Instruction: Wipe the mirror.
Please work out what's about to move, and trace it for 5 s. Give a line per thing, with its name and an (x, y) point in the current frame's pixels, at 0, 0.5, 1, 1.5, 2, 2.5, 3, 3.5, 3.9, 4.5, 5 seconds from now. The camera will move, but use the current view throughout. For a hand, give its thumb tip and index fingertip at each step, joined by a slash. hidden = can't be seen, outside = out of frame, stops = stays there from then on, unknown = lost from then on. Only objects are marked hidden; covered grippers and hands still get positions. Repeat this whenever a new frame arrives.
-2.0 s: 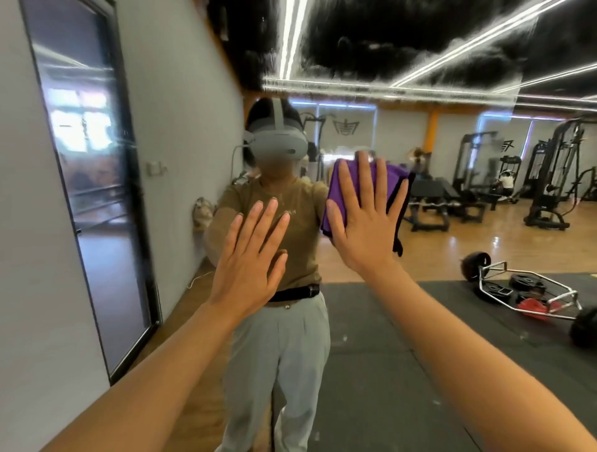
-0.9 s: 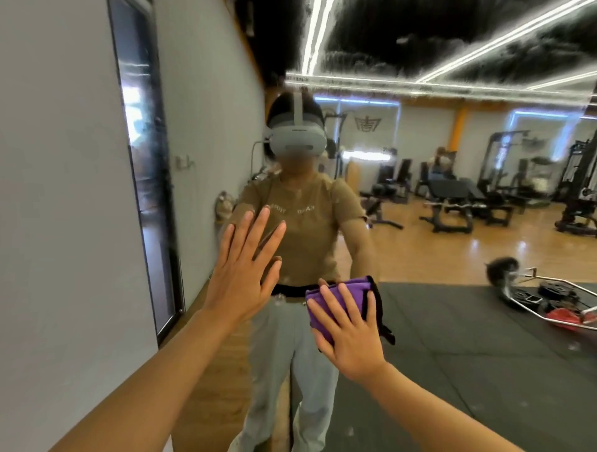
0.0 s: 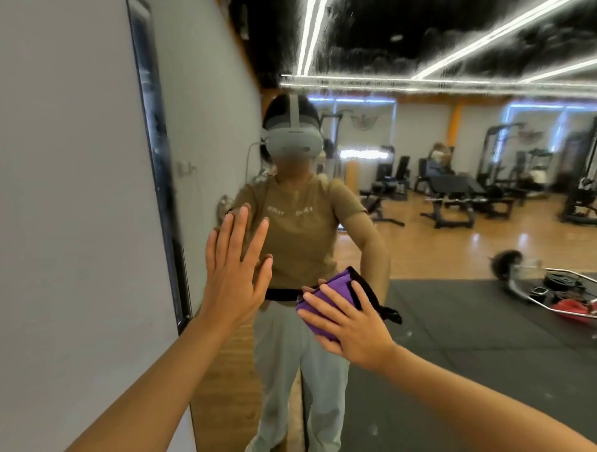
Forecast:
purple cloth with black trim: (336, 305) (346, 185) (302, 245) (287, 293) (306, 183) (287, 311) (265, 160) (227, 220) (200, 221) (216, 226) (222, 316)
left hand: (266, 255)/(258, 216) (249, 256)/(237, 216) (229, 260)/(219, 220) (217, 261)/(208, 221) (213, 264)/(207, 224) (203, 265)/(190, 219) (192, 265)/(175, 214) (180, 261)/(162, 212) (162, 259)/(149, 216) (160, 258)/(151, 216) (166, 261)/(152, 220)
right hand: (316, 328)/(300, 301) (306, 193)/(312, 152) (283, 273)/(263, 243) (263, 316)/(249, 284) (274, 207)/(265, 165) (274, 339)/(249, 314) (228, 179)/(224, 134) (211, 251)/(185, 222) (179, 250)/(156, 216) (191, 250)/(176, 213) (211, 346)/(186, 321)

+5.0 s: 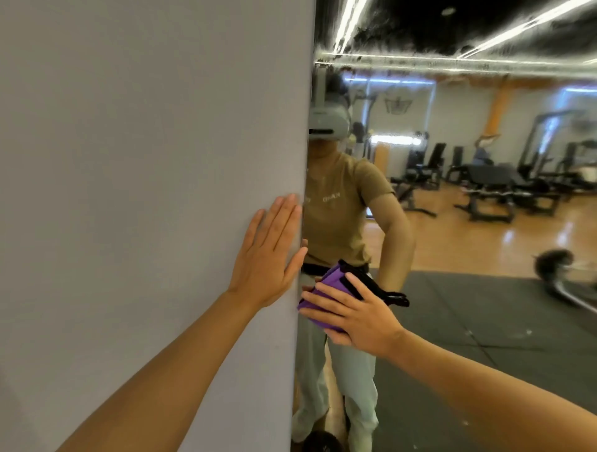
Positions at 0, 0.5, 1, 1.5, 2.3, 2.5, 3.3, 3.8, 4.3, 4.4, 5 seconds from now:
purple cloth with black trim: (336, 297) (347, 273) (338, 316) (346, 266) (360, 319) (364, 331) (428, 287) (428, 349) (474, 284) (461, 325) (515, 289)
left hand: (301, 241)/(293, 200) (298, 244)/(307, 213) (293, 278)/(303, 251) (290, 279)/(296, 253) (313, 295)/(301, 262) (326, 307)/(312, 269) (353, 304)/(339, 274) (376, 297)/(366, 272) (402, 298)/(394, 273) (406, 300)/(401, 278) (438, 304)/(437, 274)
right hand: (325, 325)/(303, 300) (317, 278)/(316, 247) (318, 335)/(306, 309) (318, 277)/(314, 242) (338, 336)/(330, 307) (348, 353)/(333, 325) (396, 294)/(401, 257) (396, 356)/(401, 327) (440, 288)/(454, 251) (429, 329)/(441, 298) (478, 288)/(498, 254)

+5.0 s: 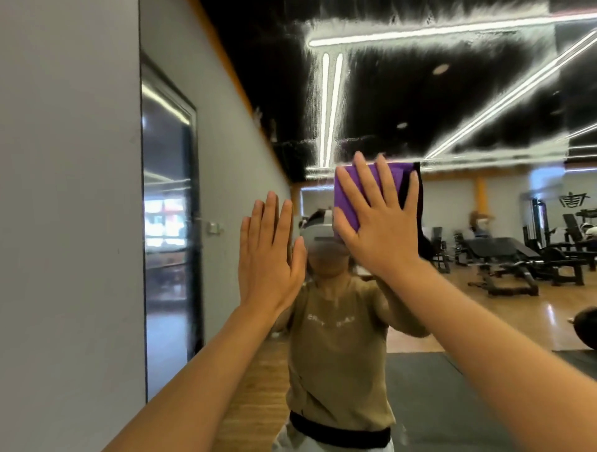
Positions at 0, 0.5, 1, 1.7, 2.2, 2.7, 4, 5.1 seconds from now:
purple cloth with black trim: (377, 205) (421, 168) (443, 259) (481, 218) (520, 266) (527, 193) (546, 342) (536, 258)
left hand: (298, 234)/(283, 195) (306, 234)/(288, 194) (361, 225)/(338, 182) (361, 224)/(337, 182) (364, 227)/(338, 184) (363, 227)/(338, 186) (383, 262)/(364, 216) (377, 291)/(365, 245)
right hand: (336, 209)/(344, 169) (382, 175)/(386, 135) (404, 268)/(402, 224) (440, 223)/(444, 180) (477, 271)/(486, 225) (482, 197)/(497, 151) (497, 342)/(504, 294) (491, 261)/(504, 215)

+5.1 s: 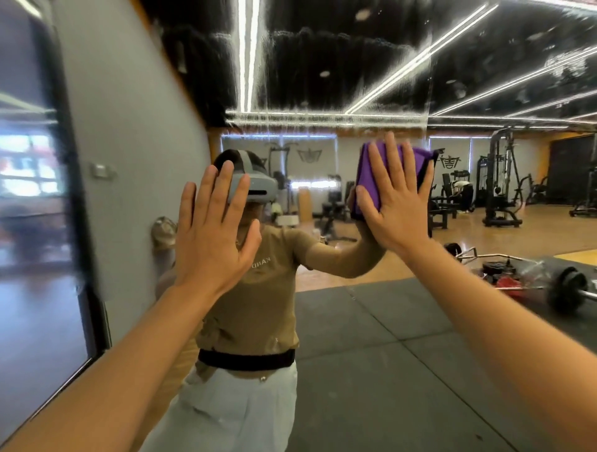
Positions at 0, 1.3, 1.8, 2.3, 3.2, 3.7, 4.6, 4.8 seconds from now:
purple cloth with black trim: (393, 182) (365, 222) (345, 314) (341, 200) (296, 273) (289, 205) (268, 185) (255, 252)
left hand: (253, 215)/(240, 166) (254, 214)/(239, 167) (252, 215)/(240, 169) (250, 215)/(237, 169) (217, 256)/(198, 208) (200, 268)/(183, 220) (183, 277)/(167, 229) (179, 276)/(165, 230)
right hand: (359, 185)/(374, 143) (331, 225)/(343, 185) (314, 330)/(314, 289) (304, 204)/(316, 162) (259, 290)/(262, 245) (249, 220)/(250, 175) (225, 198)/(229, 152) (219, 269)/(218, 221)

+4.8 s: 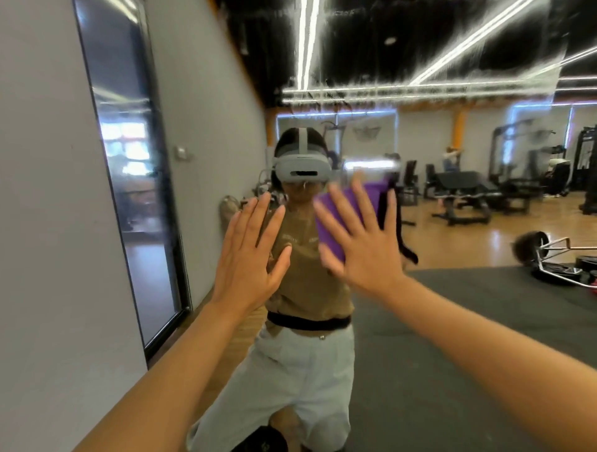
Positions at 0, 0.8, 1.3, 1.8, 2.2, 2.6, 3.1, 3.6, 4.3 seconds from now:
purple cloth with black trim: (354, 226) (329, 211) (304, 271) (279, 292) (275, 290) (252, 229) (237, 261) (209, 306) (171, 238)
left hand: (286, 244)/(276, 203) (245, 253)/(238, 212) (219, 268)/(210, 228) (192, 269)/(179, 228) (189, 284)/(172, 244) (186, 281)/(170, 244) (169, 287)/(144, 246) (148, 294)/(130, 253) (135, 293)/(119, 256)
right hand: (320, 240)/(321, 196) (292, 218)/(298, 175) (271, 281)/(271, 242) (249, 295)/(255, 257) (244, 294)/(249, 254) (216, 231)/(224, 187) (204, 270)/(207, 227) (182, 313)/(181, 275) (144, 251)/(140, 208)

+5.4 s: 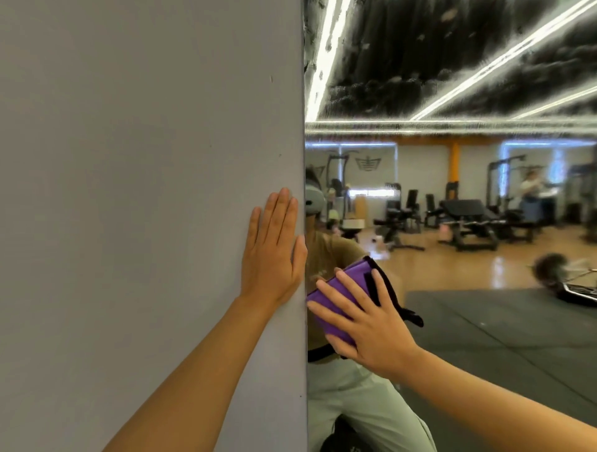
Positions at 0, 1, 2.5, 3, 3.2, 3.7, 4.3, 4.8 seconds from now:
purple cloth with black trim: (349, 302) (351, 291) (414, 305) (422, 376) (422, 376) (446, 353) (480, 303) (502, 308)
left hand: (298, 232)/(288, 194) (299, 280)/(299, 244) (345, 313)/(344, 277) (354, 312)/(349, 276) (360, 312)/(348, 276) (383, 307)/(372, 270) (411, 302)/(376, 273) (432, 307)/(396, 277)
right hand: (327, 332)/(311, 297) (316, 299)/(318, 261) (376, 304)/(386, 266) (387, 386)/(390, 345) (388, 386)/(389, 346) (410, 362)/(417, 323) (439, 306)/(450, 272) (462, 313)/(471, 276)

